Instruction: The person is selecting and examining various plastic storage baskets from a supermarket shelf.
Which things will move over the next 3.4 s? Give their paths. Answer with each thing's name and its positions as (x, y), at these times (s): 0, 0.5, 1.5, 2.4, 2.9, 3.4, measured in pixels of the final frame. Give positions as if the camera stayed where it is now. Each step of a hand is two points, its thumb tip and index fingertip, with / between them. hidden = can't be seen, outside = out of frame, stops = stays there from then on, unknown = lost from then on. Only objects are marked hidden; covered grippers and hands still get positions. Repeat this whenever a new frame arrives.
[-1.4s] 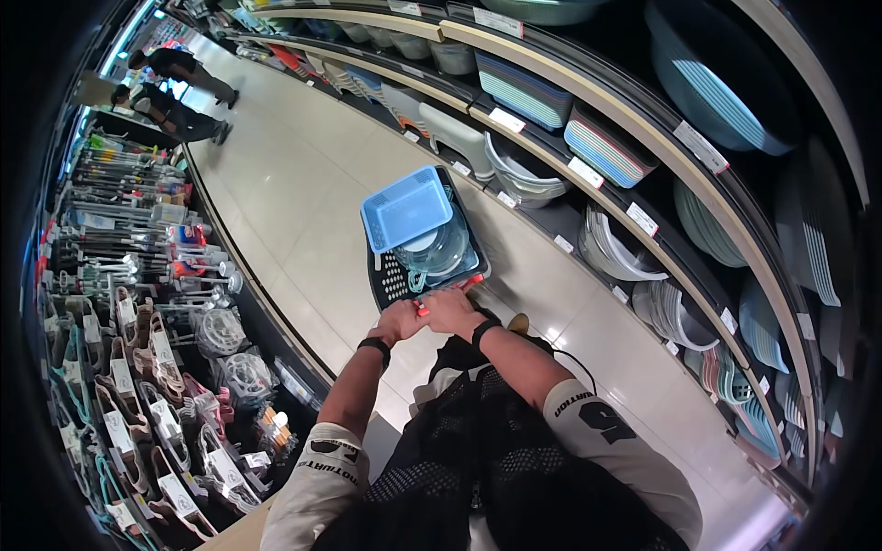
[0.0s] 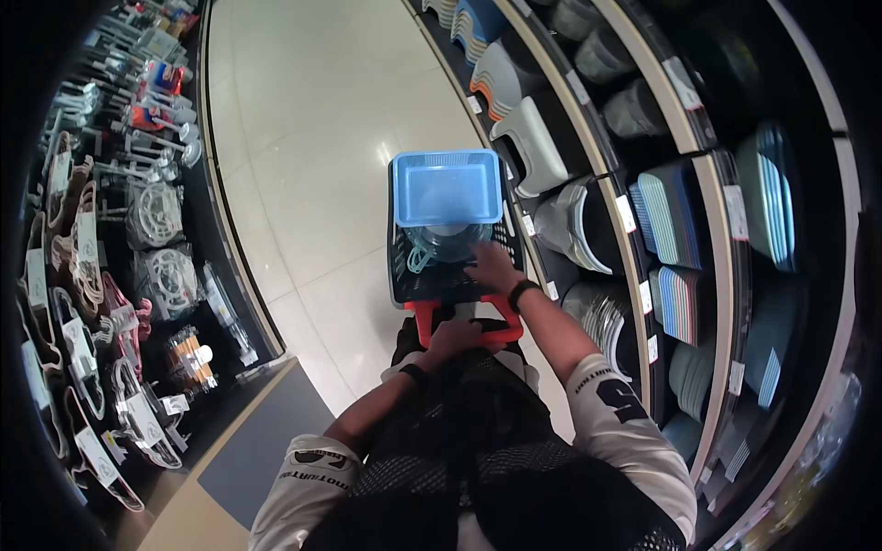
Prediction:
black shopping basket cart with red handle: (453, 245) (440, 219) (463, 156) (452, 68) (425, 45) (420, 27)
light blue rectangular plastic basket: (446, 187) (444, 177) (443, 64) stops
left hand: (497, 347)/(468, 338) (498, 322)/(470, 319) (501, 260)/(469, 253) (482, 141)/(454, 145) (473, 95)/(450, 105) (460, 70)/(439, 80)
right hand: (469, 269)/(471, 243) (444, 222)/(438, 199) (501, 224)/(501, 229) (466, 122)/(469, 123) (455, 87)/(458, 90) (447, 66)/(451, 70)

